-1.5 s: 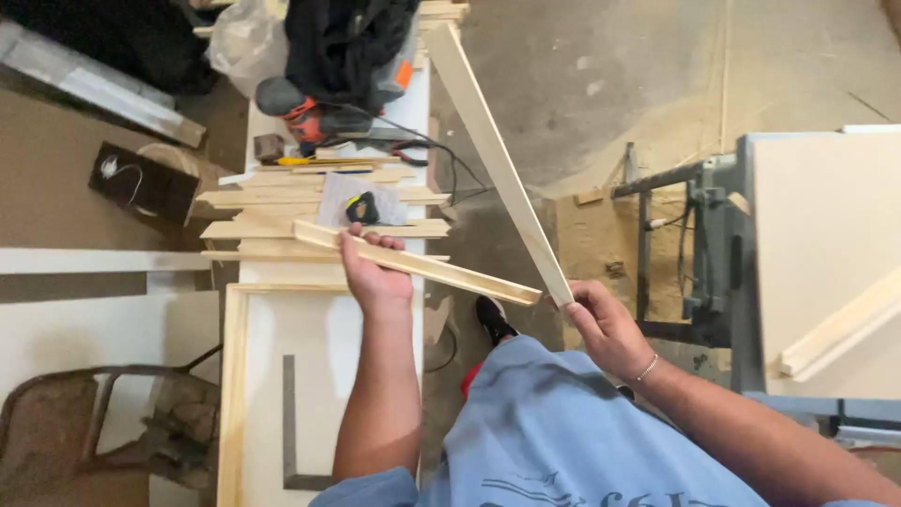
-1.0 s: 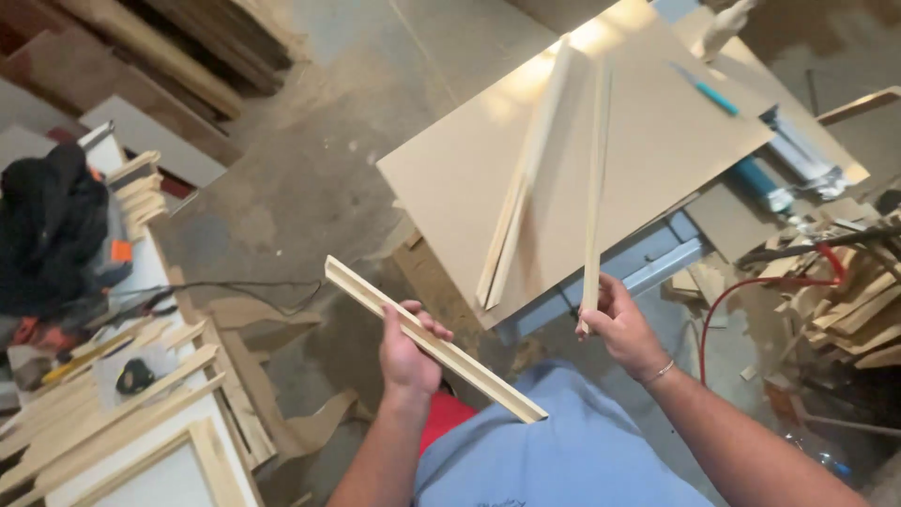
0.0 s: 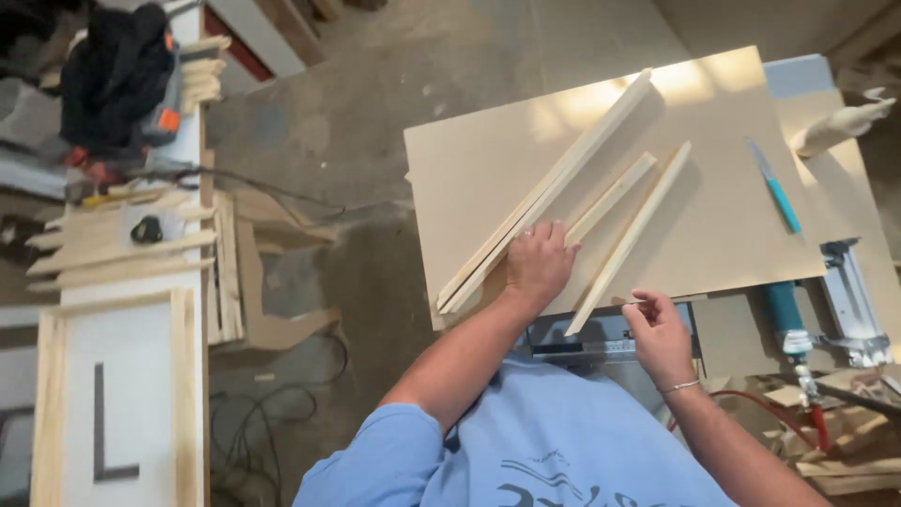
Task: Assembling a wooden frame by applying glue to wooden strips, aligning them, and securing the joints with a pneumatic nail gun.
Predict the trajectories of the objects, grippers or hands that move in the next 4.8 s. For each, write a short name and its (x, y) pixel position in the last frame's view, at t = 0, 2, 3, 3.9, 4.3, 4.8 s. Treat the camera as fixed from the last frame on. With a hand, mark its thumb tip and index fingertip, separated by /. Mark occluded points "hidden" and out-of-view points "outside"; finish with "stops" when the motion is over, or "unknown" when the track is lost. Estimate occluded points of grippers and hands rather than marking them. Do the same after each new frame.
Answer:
short mitered wooden strip: (629, 238) (629, 238) (630, 245) (584, 249) (577, 257) (588, 283)
short mitered wooden strip: (584, 223) (556, 217) stops
pair of long wooden strips: (546, 192) (558, 132) (545, 150) stops
white glue bottle with red label: (838, 127) (838, 127) (838, 127) (838, 121) (741, 192) (897, 210)
left hand: (578, 248)/(557, 236) (468, 182)/(460, 157) (549, 271)/(533, 252) (518, 284)/(510, 260) (535, 284)/(526, 258) (560, 294)/(549, 297)
right hand: (627, 308)/(633, 296) outside (588, 264)/(603, 260) (799, 139)/(835, 126) (750, 197)/(758, 187) outside

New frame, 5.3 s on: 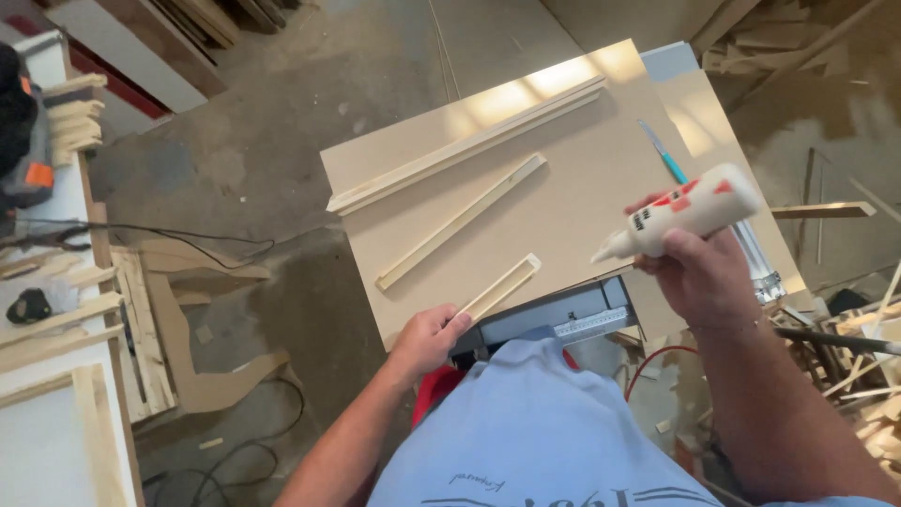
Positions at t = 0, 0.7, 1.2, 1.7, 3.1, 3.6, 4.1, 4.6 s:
short mitered wooden strip: (453, 323) (413, 338) (400, 347) (407, 346) (404, 338) (405, 341) (409, 343) (412, 344)
white glue bottle with red label: (683, 214) (554, 256) (533, 269) (545, 273) (538, 244) (543, 247) (554, 253) (554, 253)
left hand: (466, 315)/(449, 338) (435, 334)/(429, 350) (429, 337)/(423, 357) (434, 342)/(425, 357) (431, 324)/(415, 350) (428, 322)/(419, 347) (434, 325)/(414, 352) (435, 326)/(421, 354)
right hand: (663, 239)/(650, 206) (540, 285)/(549, 236) (521, 286)/(538, 244) (531, 283)/(547, 250) (528, 250)/(534, 226) (531, 253)/(534, 231) (543, 261)/(549, 233) (544, 260)/(549, 232)

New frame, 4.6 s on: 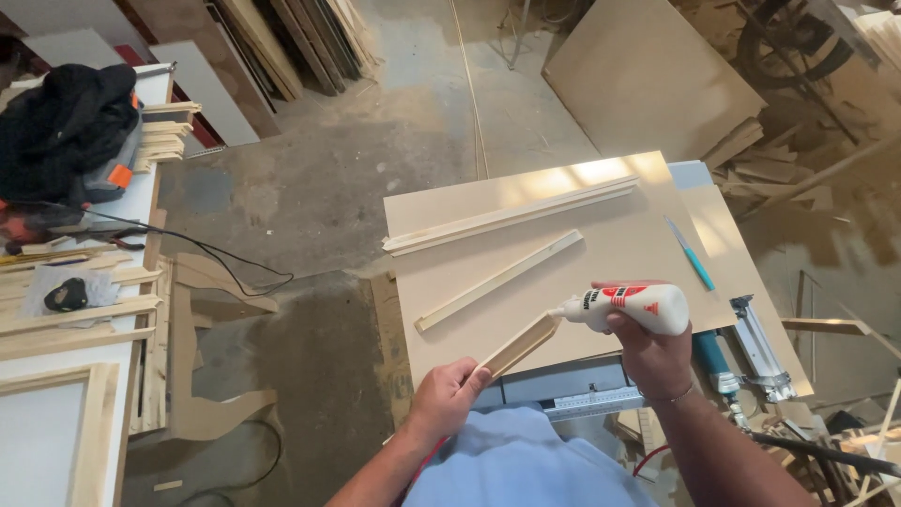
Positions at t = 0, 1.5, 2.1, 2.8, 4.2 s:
short mitered wooden strip: (479, 376) (472, 363) (415, 329) (406, 307) (405, 306)
white glue bottle with red label: (626, 307) (649, 310) (656, 310) (593, 369) (596, 359)
left hand: (488, 368)/(468, 394) (474, 361)/(467, 382) (453, 380)/(460, 378) (440, 315)/(442, 317) (444, 316)/(445, 317)
right hand: (612, 314)/(614, 291) (632, 312)/(639, 290) (655, 308)/(657, 293) (578, 382)/(595, 344) (575, 371)/(598, 335)

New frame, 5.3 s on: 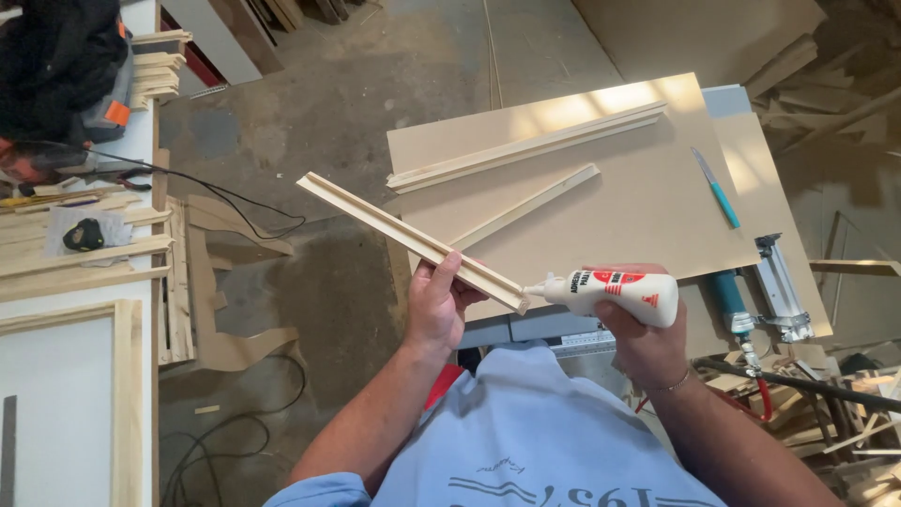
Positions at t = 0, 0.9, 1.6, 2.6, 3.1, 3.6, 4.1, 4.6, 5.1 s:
short mitered wooden strip: (411, 239) (406, 238) (407, 240) (335, 180) (425, 276) (420, 302) (422, 314) stops
white glue bottle with red label: (611, 294) (605, 304) (611, 302) (645, 279) (659, 265) (626, 282) (628, 307) (636, 305) (644, 295)
left hand: (453, 254)/(454, 254) (449, 251)/(450, 252) (452, 252)/(453, 254) (403, 230)/(396, 237) (443, 288)/(421, 295) (452, 299)/(449, 267) (479, 319)/(474, 279) stops
right hand: (593, 305)/(618, 267) (589, 316)/(603, 280) (598, 313)/(614, 274) (632, 289)/(652, 261) (658, 270)/(670, 242) (616, 299)/(637, 249) (608, 329)/(636, 275) (619, 324)/(644, 278) (626, 314)/(653, 270)

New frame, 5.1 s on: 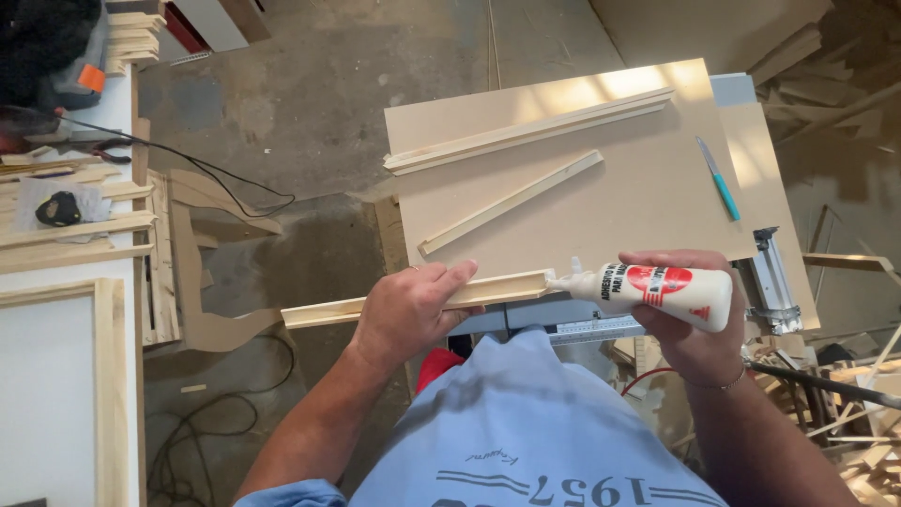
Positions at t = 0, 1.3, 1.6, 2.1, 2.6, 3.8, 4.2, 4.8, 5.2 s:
short mitered wooden strip: (420, 300) (434, 297) (440, 296) (437, 285) (503, 208) (423, 109) (437, 105) stops
short mitered wooden strip: (511, 201) (511, 201) (511, 201) (511, 201) (511, 201) (511, 201) (511, 201) (494, 271) (507, 319)
white glue bottle with red label: (652, 290) (663, 287) (674, 290) (719, 286) (737, 313) (764, 323) (755, 311) (728, 274) (706, 273)
left hand: (484, 309)/(470, 267) (493, 308)/(483, 267) (496, 307)/(488, 267) (480, 290)/(470, 264) (553, 212)/(544, 199) (456, 100)/(458, 85) (483, 108)/(472, 97) (504, 287)/(506, 248) (548, 326)/(541, 308)
right hand: (633, 308)/(662, 265) (647, 305)/(672, 263) (656, 311)/(683, 264) (717, 302)/(740, 267) (735, 323)/(751, 294) (757, 330)/(769, 307) (753, 319)/(765, 299) (739, 276)/(736, 259) (722, 256)/(708, 253)

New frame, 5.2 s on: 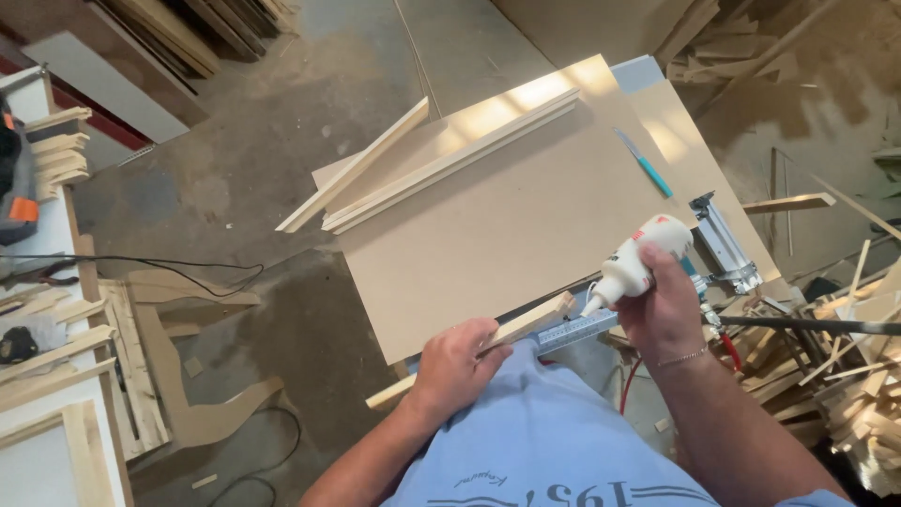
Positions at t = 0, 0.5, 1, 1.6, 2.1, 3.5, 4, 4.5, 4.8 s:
short mitered wooden strip: (472, 349) (452, 349) (459, 350) (468, 341) (465, 338) (453, 350) stops
white glue bottle with red label: (639, 263) (597, 237) (622, 213) (617, 261) (628, 266) (626, 263) (626, 262) (634, 265) (638, 267)
left hand: (507, 349)/(496, 333) (489, 341)/(485, 330) (499, 341)/(487, 331) (494, 338)/(489, 325) (487, 335)/(480, 320) (488, 342)/(479, 326) stops
right hand: (649, 245)/(637, 244) (589, 216)/(603, 217) (629, 193)/(642, 192) (606, 271)/(644, 236) (626, 272)/(659, 243) (620, 268)/(653, 235) (620, 267)/(655, 234) (631, 271)/(668, 234) (628, 277)/(664, 245)

